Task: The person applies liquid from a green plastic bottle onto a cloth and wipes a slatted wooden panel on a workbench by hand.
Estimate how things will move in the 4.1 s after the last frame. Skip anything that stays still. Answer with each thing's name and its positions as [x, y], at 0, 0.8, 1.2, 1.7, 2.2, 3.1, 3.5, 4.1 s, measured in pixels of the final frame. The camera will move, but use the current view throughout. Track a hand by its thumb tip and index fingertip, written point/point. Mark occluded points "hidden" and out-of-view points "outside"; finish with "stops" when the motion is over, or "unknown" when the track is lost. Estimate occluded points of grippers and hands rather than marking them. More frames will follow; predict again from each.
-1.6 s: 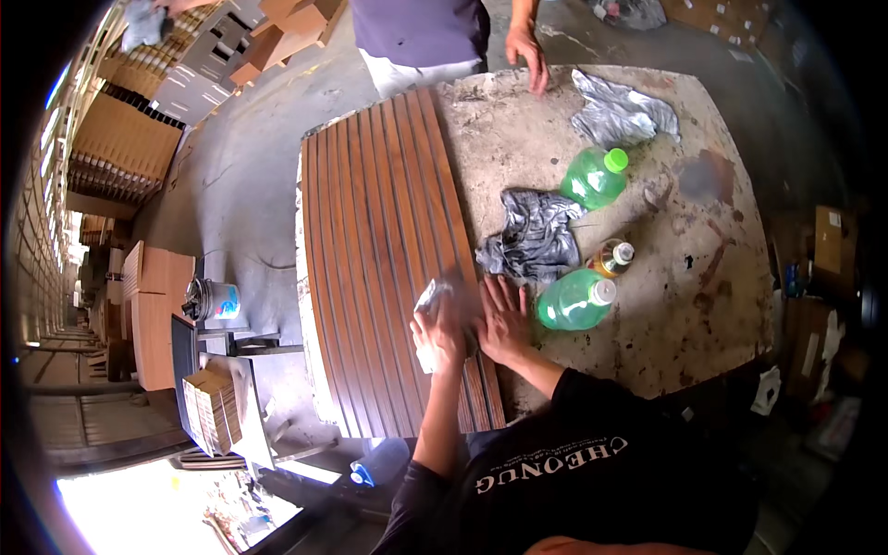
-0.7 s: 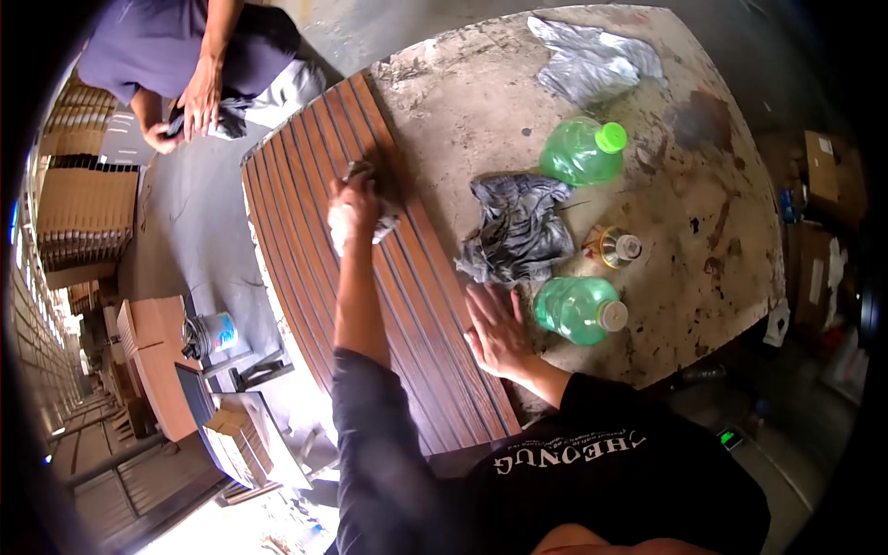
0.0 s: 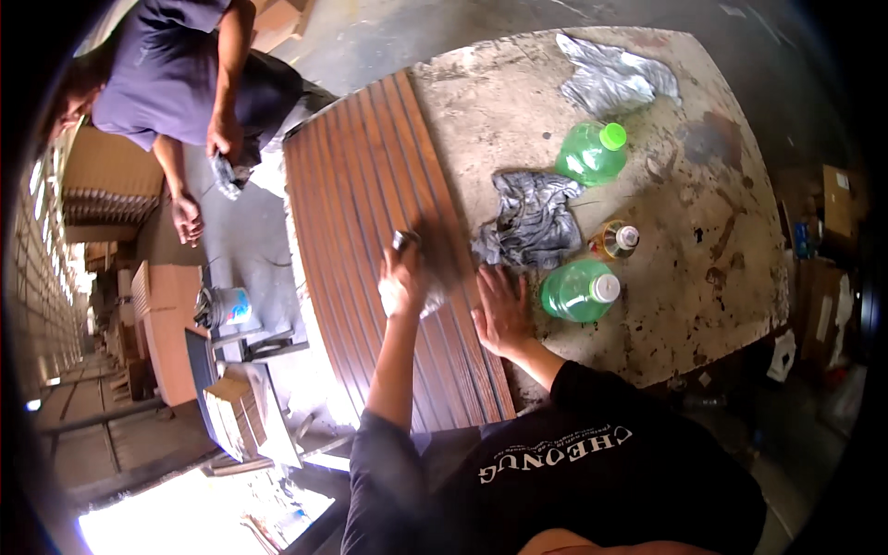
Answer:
stained white wiping cloth: [415, 275] [401, 320] [401, 320] [401, 320] [401, 320] [388, 356] [293, 369] [375, 354]
left hand: [417, 252]/[415, 236] [588, 493]/[652, 478] [387, 384]/[346, 382] [373, 394]/[347, 378] [406, 363]/[385, 340] [352, 350]/[373, 333] [318, 381]/[305, 364] [391, 342]/[374, 322]
right hand: [476, 311]/[483, 275] [468, 302]/[471, 271] [491, 287]/[494, 258] [499, 308]/[508, 282] [491, 315]/[501, 292] [420, 340]/[415, 324] [457, 323]/[455, 302] [467, 294]/[474, 259]

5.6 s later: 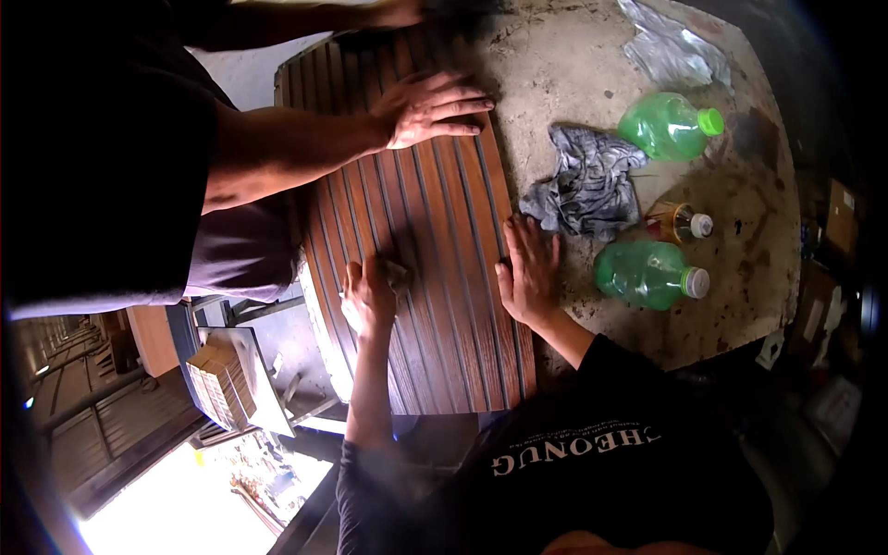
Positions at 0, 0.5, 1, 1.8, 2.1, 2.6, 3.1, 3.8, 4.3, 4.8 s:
stained white wiping cloth: [377, 289] [394, 339] [409, 345] [501, 361] [500, 333] [499, 317] [473, 303] [449, 316] [360, 428] [442, 354]
left hand: [375, 269]/[374, 255] [388, 332]/[385, 326] [345, 391]/[377, 325] [486, 378]/[509, 326] [470, 361]/[502, 308] [441, 348]/[452, 331] [502, 311]/[464, 279] [327, 369]/[338, 343] [334, 469]/[313, 446] [489, 355]/[492, 332]

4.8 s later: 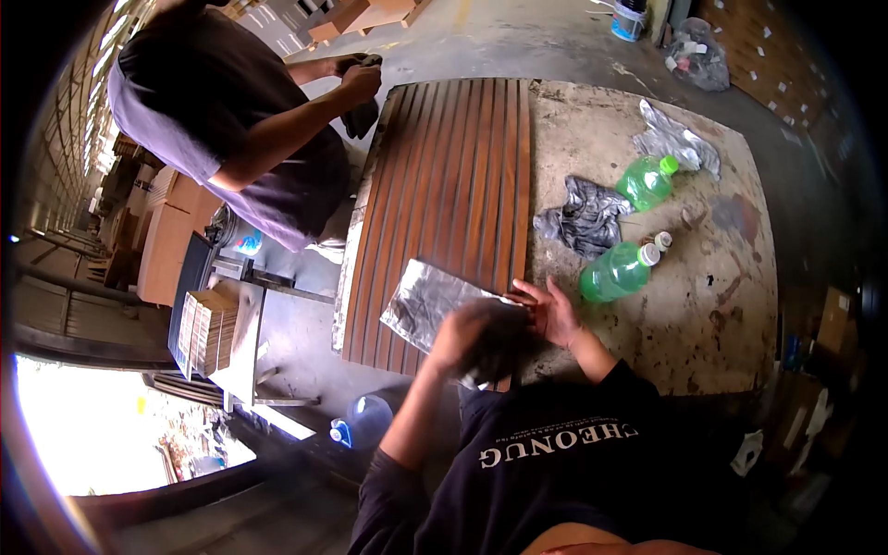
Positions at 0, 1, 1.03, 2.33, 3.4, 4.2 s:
stained white wiping cloth: [447, 316] [450, 318] [449, 310] [453, 324] [477, 285] [469, 280]
green plastic bottle with white cap: [617, 272] [617, 272] [617, 272] [614, 265] [509, 332] [506, 320]
left hand: [486, 322]/[493, 307] [430, 318]/[393, 296] [430, 317]/[395, 297] [405, 330]/[435, 296] [475, 282]/[476, 266] [485, 288]/[484, 270]
right hand: [549, 275]/[513, 283] [485, 304]/[486, 266] [489, 293]/[492, 257] [599, 294]/[619, 250] [500, 341]/[506, 291] [502, 335]/[506, 282]

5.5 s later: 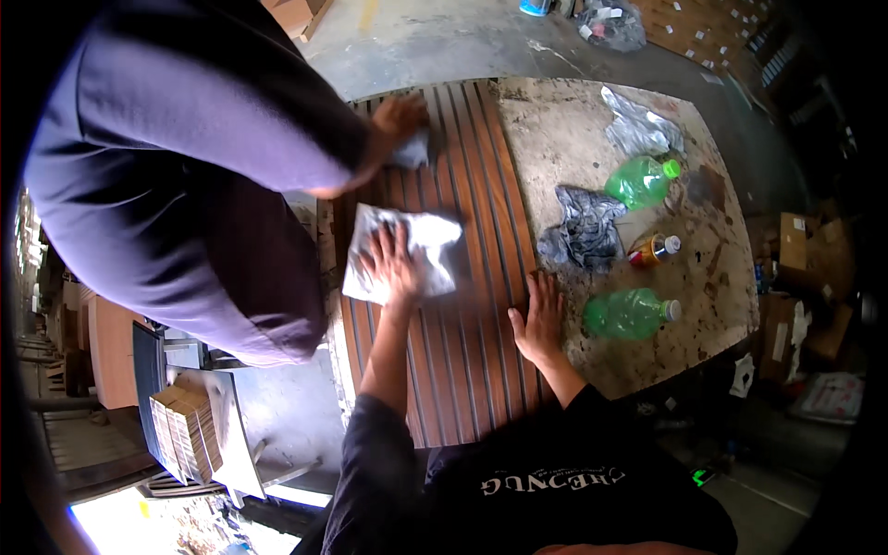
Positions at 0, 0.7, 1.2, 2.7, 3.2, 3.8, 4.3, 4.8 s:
stained white wiping cloth: [401, 254] [450, 265] [444, 266] [412, 319] [402, 248] [391, 220] [378, 243] [375, 219]
left hand: [424, 253]/[405, 226] [476, 261]/[449, 228] [466, 266]/[440, 231] [430, 318]/[405, 288] [420, 255]/[396, 228] [401, 227]/[389, 201] [398, 247]/[376, 221] [390, 223]/[376, 197]

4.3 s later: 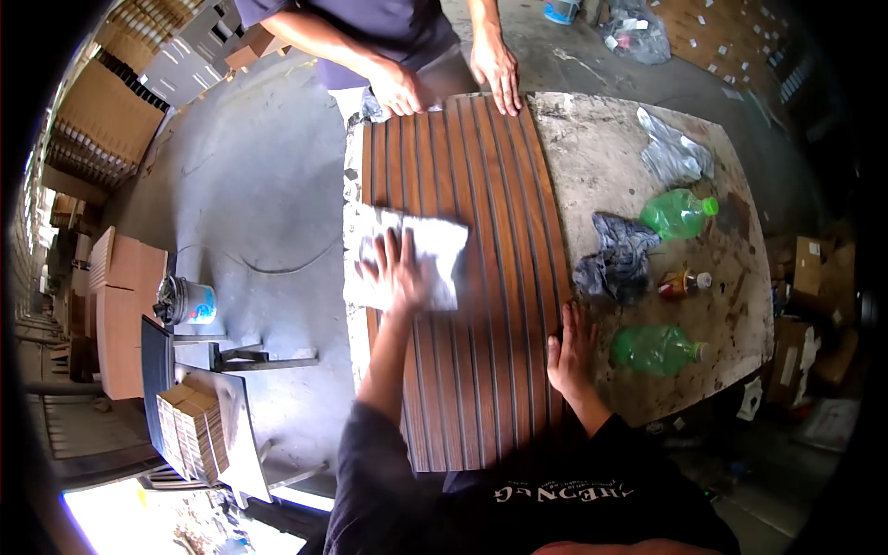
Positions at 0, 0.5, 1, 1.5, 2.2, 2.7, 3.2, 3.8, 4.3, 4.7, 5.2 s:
stained white wiping cloth: [405, 259] [402, 234] [415, 387] [394, 245] [462, 355] [444, 423] [499, 387] [509, 373] [493, 275] [481, 408] [494, 386]
left hand: [426, 265]/[404, 236] [418, 239]/[404, 210] [433, 389]/[420, 360] [417, 245]/[398, 219] [487, 360]/[471, 332] [457, 421]/[433, 401] [516, 390]/[503, 362] [519, 373]/[510, 344] [507, 275]/[493, 247] [460, 427]/[452, 405] [475, 414]/[459, 379]
right hand: [553, 335]/[567, 306] [554, 339]/[569, 308] [553, 329]/[569, 299] [551, 331]/[565, 301] [551, 328]/[563, 292] [549, 334]/[554, 298] [557, 342]/[556, 312] [553, 344]/[563, 305] [551, 347]/[558, 306] [563, 364]/[564, 337] [626, 362]/[655, 317]

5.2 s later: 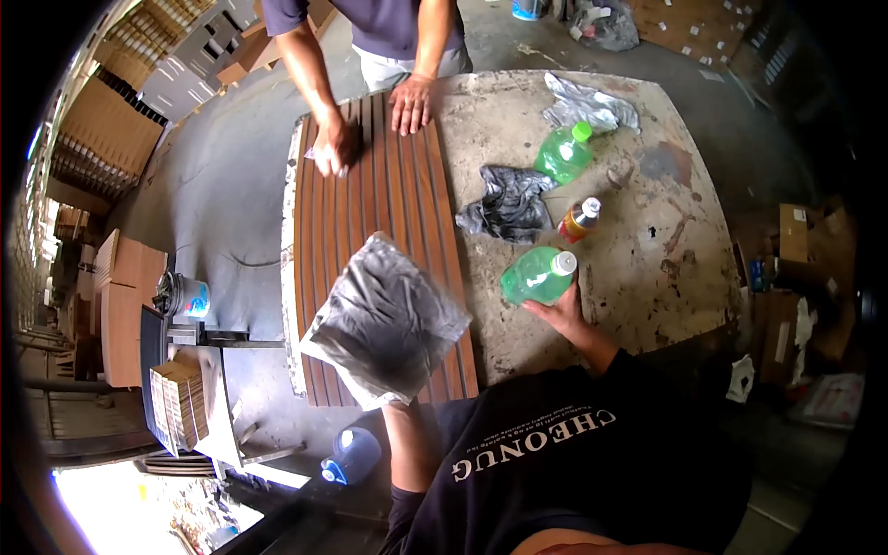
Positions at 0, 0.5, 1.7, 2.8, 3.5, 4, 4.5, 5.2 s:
stained white wiping cloth: [384, 319] [401, 291] [333, 287] [405, 184] [419, 227] [395, 157] [398, 202] [397, 244]
green plastic bottle with white cap: [537, 276] [492, 312] [512, 234] [535, 265] stops
left hand: [360, 339]/[358, 314] [396, 291]/[395, 267] [301, 299]/[325, 258] [422, 192]/[411, 168] [437, 241]/[432, 210] [412, 166]/[403, 146] [422, 203]/[401, 181] [419, 246]/[397, 219]
right hand: [527, 305]/[554, 258] [486, 326]/[468, 276] [512, 257]/[511, 198] [415, 380]/[426, 375] [421, 376]/[434, 370] stops

